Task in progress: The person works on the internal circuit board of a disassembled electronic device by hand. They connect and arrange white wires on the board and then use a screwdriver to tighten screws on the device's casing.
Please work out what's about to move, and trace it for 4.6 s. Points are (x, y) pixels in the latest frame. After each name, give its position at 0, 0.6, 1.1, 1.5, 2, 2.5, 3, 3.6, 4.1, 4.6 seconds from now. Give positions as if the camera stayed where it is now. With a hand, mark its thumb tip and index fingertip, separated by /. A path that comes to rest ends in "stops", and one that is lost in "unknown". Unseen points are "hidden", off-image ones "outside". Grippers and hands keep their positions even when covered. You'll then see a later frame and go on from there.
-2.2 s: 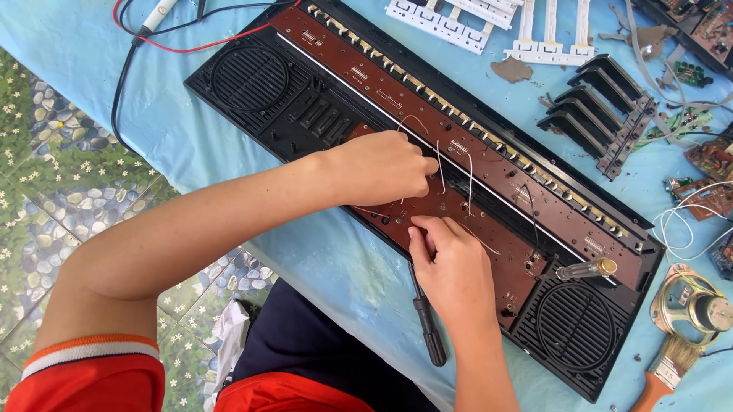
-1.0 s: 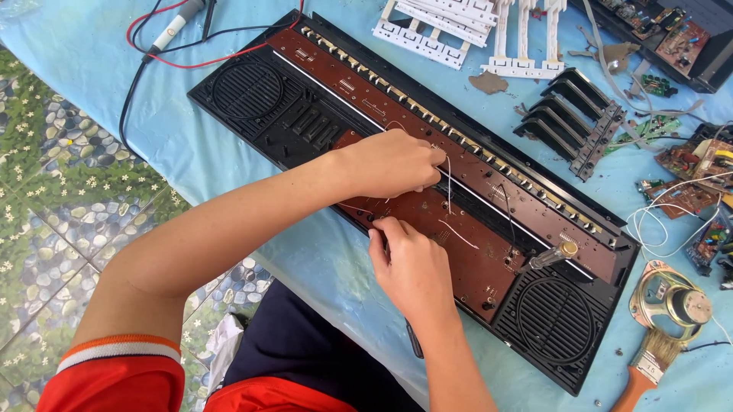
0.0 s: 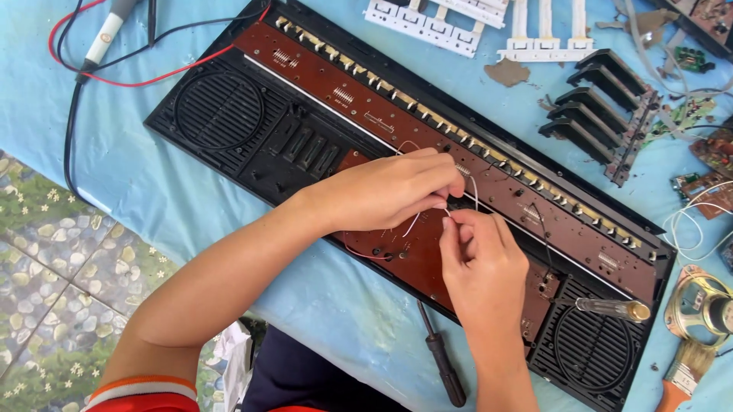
left hand: (444, 201)/(453, 197) (442, 203)/(452, 202) (441, 201)/(452, 199) (442, 198)/(454, 196) (420, 195)/(456, 198) (435, 193)/(470, 183) (426, 195)/(469, 181) (440, 192)/(453, 191) (438, 193)/(456, 191) (432, 189)/(463, 187)
right hand: (447, 219)/(454, 218) (466, 226)/(458, 221) (465, 219)/(458, 213) (460, 216)/(448, 218) (474, 221)/(452, 214) (455, 207)/(460, 209) (454, 213)/(453, 216) (459, 216)/(459, 219) (458, 221)/(460, 225) (458, 225)/(457, 224)

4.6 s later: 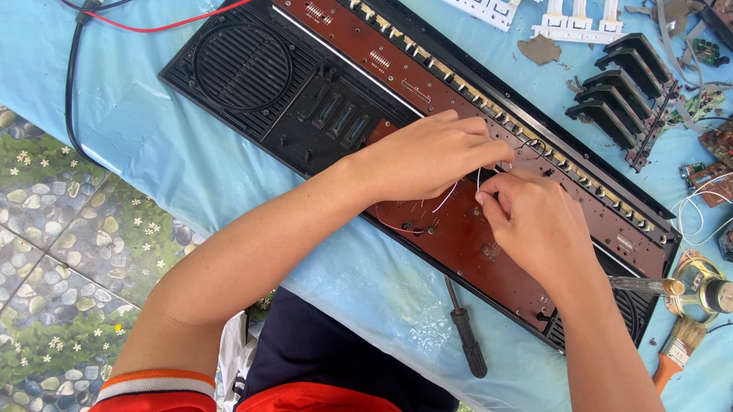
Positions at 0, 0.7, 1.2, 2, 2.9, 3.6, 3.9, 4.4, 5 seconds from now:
right hand: (488, 201)/(485, 201) (489, 198)/(488, 197) (487, 196)/(492, 200) (492, 195)/(486, 190) (515, 201)/(491, 202) (503, 192)/(492, 192) (506, 192)/(492, 190) (501, 191)/(484, 189) (499, 193)/(490, 196)

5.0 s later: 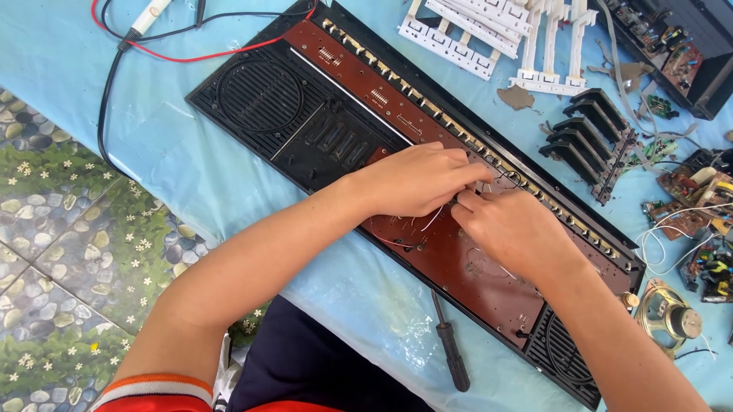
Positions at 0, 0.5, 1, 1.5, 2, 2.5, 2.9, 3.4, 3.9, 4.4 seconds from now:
short white wire: hidden hidden hidden (466, 188) (462, 188) (478, 211) stops
left hand: (458, 184)/(484, 183) (464, 192)/(486, 184) (464, 192)/(488, 184) (456, 157)/(482, 148) (459, 159)/(479, 156) (470, 208)/(472, 201) (459, 206)/(457, 213) (464, 202)/(468, 206) (473, 214)/(468, 203) (470, 207)/(458, 211)
right hand: (481, 216)/(473, 219) (481, 222)/(469, 217) (483, 218)/(469, 216) (481, 221)/(472, 226) (478, 226)/(472, 227) (579, 347)/(579, 349) (514, 385)/(517, 378) (517, 402)/(514, 390) (519, 397)/(519, 390) (512, 389)/(515, 385)

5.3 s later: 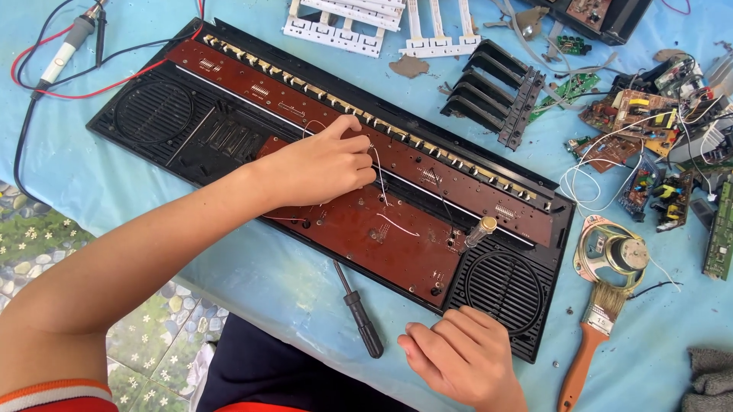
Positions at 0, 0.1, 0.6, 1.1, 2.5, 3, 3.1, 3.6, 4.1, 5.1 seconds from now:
black-handled screwdriver: (357, 309) (357, 309) (357, 309) (357, 309) (544, 274) (520, 251) (521, 248) (522, 250) (503, 289) (501, 281)
left hand: (356, 170)/(351, 178) (357, 173)/(356, 179) (358, 178)/(357, 182) (345, 176)/(337, 153) (432, 237)/(444, 197) (443, 267)/(473, 222) (444, 269)/(472, 227) (436, 242)/(458, 196) (432, 228)/(450, 190) (430, 215)/(449, 173)
right hand: (402, 338)/(415, 333) (400, 339)/(414, 335) (403, 334)/(415, 332) (374, 358)/(389, 320) (593, 279)/(580, 264) (527, 252)/(563, 232) (520, 248)/(546, 233) (525, 248)/(540, 233) (508, 294)/(522, 270) (499, 278)/(515, 268)

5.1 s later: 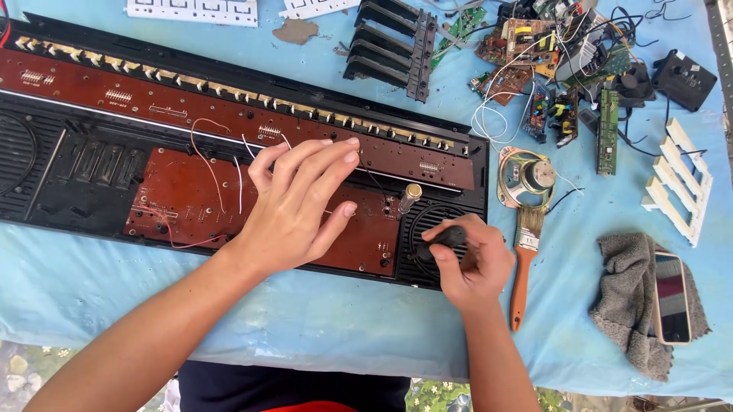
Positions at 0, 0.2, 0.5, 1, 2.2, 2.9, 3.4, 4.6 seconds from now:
black-handled screwdriver: (438, 243) (436, 240) (442, 240) (441, 239) (447, 215) (446, 218) (457, 220) (472, 202)
right hand: (434, 242)/(446, 228) (450, 240)/(447, 212) (453, 239)/(461, 215) (450, 241)/(459, 215) (478, 217)/(490, 198) (441, 222)/(468, 206) (484, 222)/(495, 208) (495, 204)/(501, 188)

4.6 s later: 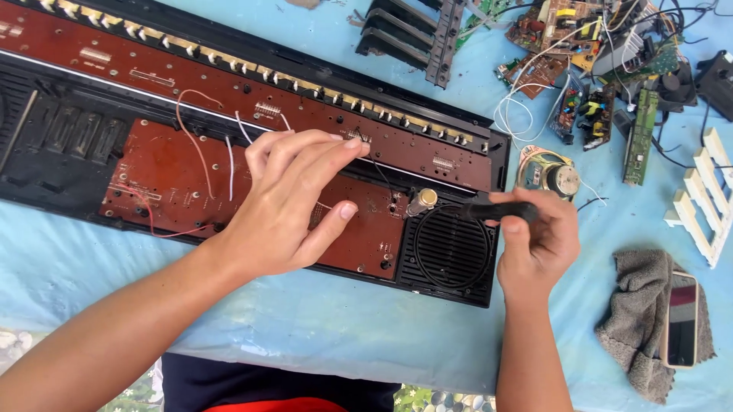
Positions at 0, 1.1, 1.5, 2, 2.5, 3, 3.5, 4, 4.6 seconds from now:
black-handled screwdriver: (488, 211) (479, 222) (476, 226) (473, 211) (486, 210) (479, 209) (476, 212) (480, 215) (529, 198)
clear-handled screwdriver with gold cap: (420, 203) (420, 203) (420, 203) (439, 210) (461, 219) (434, 195) (412, 194) (449, 200) hidden
left hand: (349, 204)/(357, 148) (342, 192)/(347, 132) (341, 190)/(347, 130) (413, 216)/(447, 183) (465, 231)/(478, 209) (448, 203)/(444, 184) (421, 186)/(414, 181) (472, 208)/(470, 186) (504, 216)/(508, 197)
right hand: (513, 215)/(522, 196) (483, 228)/(513, 217) (466, 236)/(505, 228) (488, 216)/(515, 200) (504, 217)/(523, 200) (503, 215)/(524, 198) (504, 218)/(526, 200) (500, 221)/(518, 202) (516, 203)/(533, 182)

